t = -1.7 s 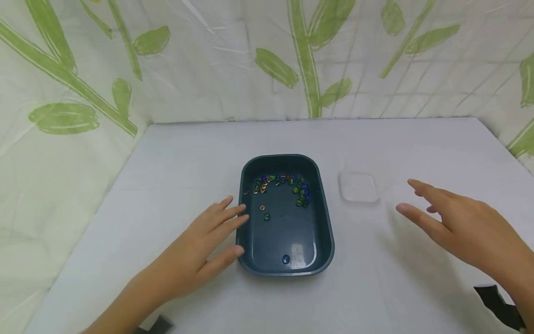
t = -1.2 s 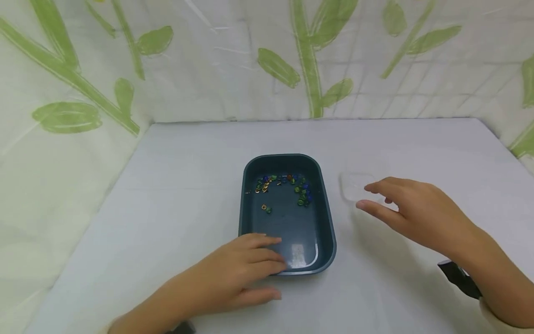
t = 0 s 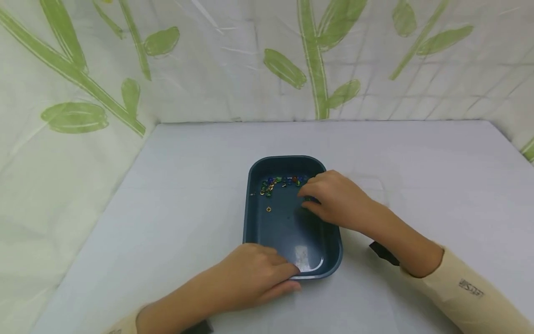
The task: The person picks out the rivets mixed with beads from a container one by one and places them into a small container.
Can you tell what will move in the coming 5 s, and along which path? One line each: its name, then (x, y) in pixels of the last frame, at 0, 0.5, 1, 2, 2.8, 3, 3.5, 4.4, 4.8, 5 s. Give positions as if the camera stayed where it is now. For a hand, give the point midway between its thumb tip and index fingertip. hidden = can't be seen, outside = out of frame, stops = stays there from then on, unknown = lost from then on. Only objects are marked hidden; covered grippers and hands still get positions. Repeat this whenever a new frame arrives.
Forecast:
right hand: (298, 204) (284, 205) (276, 207) (268, 213) (272, 216) (273, 216) (277, 216) (288, 206) (287, 200) (289, 198)

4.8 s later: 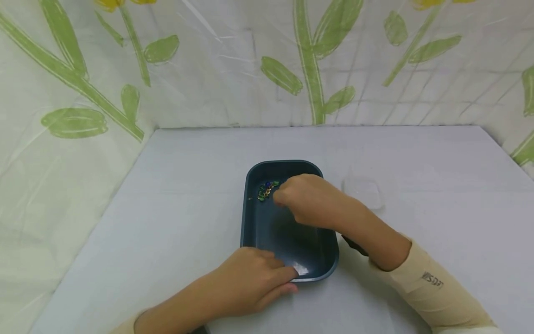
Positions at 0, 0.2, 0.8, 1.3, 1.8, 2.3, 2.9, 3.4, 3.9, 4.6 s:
small gold ring rivet: hidden hidden hidden hidden hidden hidden hidden (342, 167) (355, 162) (375, 157)
right hand: (284, 203) (286, 201) (296, 195) (303, 191) (312, 181) (323, 178) (330, 172) (341, 167) (353, 162) (376, 157)

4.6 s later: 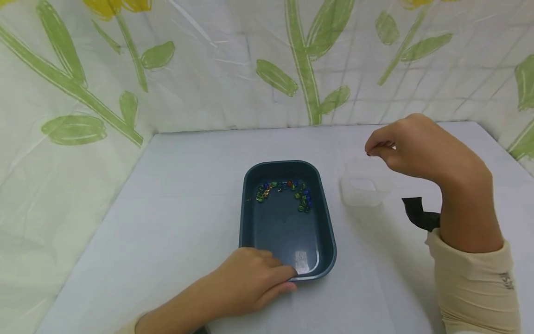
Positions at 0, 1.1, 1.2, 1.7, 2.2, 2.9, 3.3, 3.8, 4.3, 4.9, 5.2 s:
small gold ring rivet: (369, 155) (368, 193) stops
right hand: (370, 155) (384, 145) (384, 144) (366, 150) (336, 158) (300, 177) (288, 188) (280, 195) (280, 197) (281, 201) (282, 202)

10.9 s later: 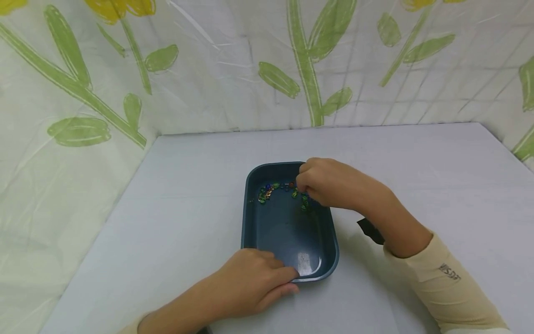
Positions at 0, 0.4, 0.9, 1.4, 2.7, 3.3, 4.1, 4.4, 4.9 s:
small gold rivet: hidden hidden hidden hidden hidden (357, 161) (382, 153) stops
right hand: (305, 190) (311, 185) (316, 182) (322, 178) (339, 172) (358, 165) (383, 157) (384, 155) (379, 148)

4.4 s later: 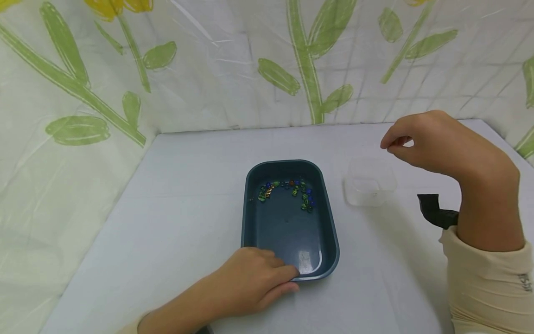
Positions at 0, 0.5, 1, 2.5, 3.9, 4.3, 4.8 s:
small gold rivet: (383, 149) (382, 152) (362, 188) stops
right hand: (385, 152) (380, 146) (370, 141) (290, 180) (272, 205) (280, 203) (286, 203)

